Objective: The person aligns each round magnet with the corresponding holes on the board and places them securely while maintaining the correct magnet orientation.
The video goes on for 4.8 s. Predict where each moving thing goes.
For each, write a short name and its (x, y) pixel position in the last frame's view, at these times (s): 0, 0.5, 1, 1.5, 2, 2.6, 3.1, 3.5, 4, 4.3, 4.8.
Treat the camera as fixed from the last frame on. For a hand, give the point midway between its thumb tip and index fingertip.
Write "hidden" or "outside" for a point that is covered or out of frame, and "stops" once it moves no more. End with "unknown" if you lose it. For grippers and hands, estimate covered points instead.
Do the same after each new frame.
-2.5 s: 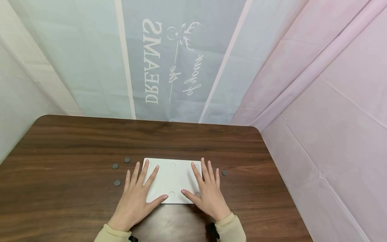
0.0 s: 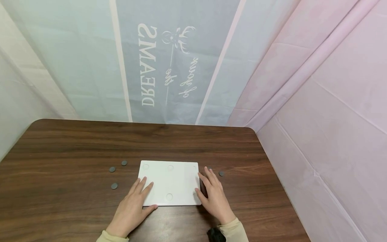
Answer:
right hand: (200, 184) (207, 186) (210, 187) (211, 187) (213, 188) (213, 188) (213, 189) (213, 189) (212, 189) (212, 188) (208, 189)

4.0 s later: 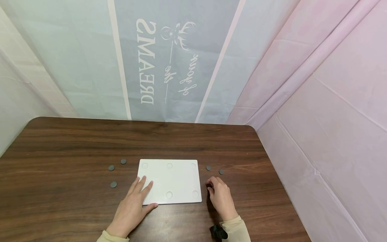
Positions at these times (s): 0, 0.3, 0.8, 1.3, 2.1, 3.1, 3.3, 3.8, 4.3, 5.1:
round dark gray magnet: (209, 186) (208, 185) (205, 185) (201, 186) (197, 189) (195, 192) stops
right hand: (212, 188) (211, 187) (208, 187) (205, 188) (200, 191) (197, 194) stops

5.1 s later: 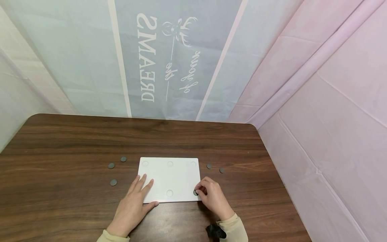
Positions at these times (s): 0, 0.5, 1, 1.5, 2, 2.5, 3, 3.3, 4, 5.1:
right hand: (199, 193) (199, 193) (201, 189) (203, 185) (205, 182) (206, 179) (207, 176) (208, 173) (208, 170) (209, 170)

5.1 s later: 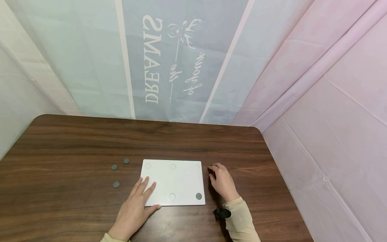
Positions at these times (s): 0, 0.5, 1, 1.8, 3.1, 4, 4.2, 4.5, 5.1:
round dark gray magnet: (211, 170) (211, 170) (210, 169) (209, 171) (203, 165) (197, 166) stops
right hand: (212, 172) (213, 172) (213, 172) (212, 173) (206, 168) (200, 168) stops

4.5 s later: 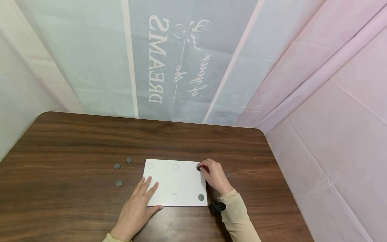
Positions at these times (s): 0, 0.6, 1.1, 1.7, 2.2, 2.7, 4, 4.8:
right hand: (202, 169) (202, 169) (202, 169) (201, 170) (204, 169) (212, 171) (229, 178) (230, 179)

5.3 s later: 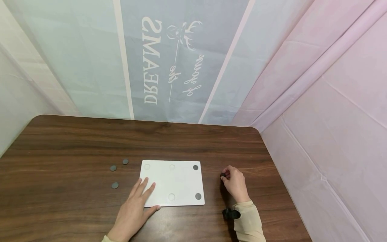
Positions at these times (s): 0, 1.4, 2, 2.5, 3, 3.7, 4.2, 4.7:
round dark gray magnet: (223, 175) (215, 170) (209, 167) (203, 166) (199, 165) (190, 165) (185, 166) (179, 166)
right hand: (226, 177) (218, 171) (212, 169) (206, 168) (202, 167) (194, 165) (189, 166) (183, 166)

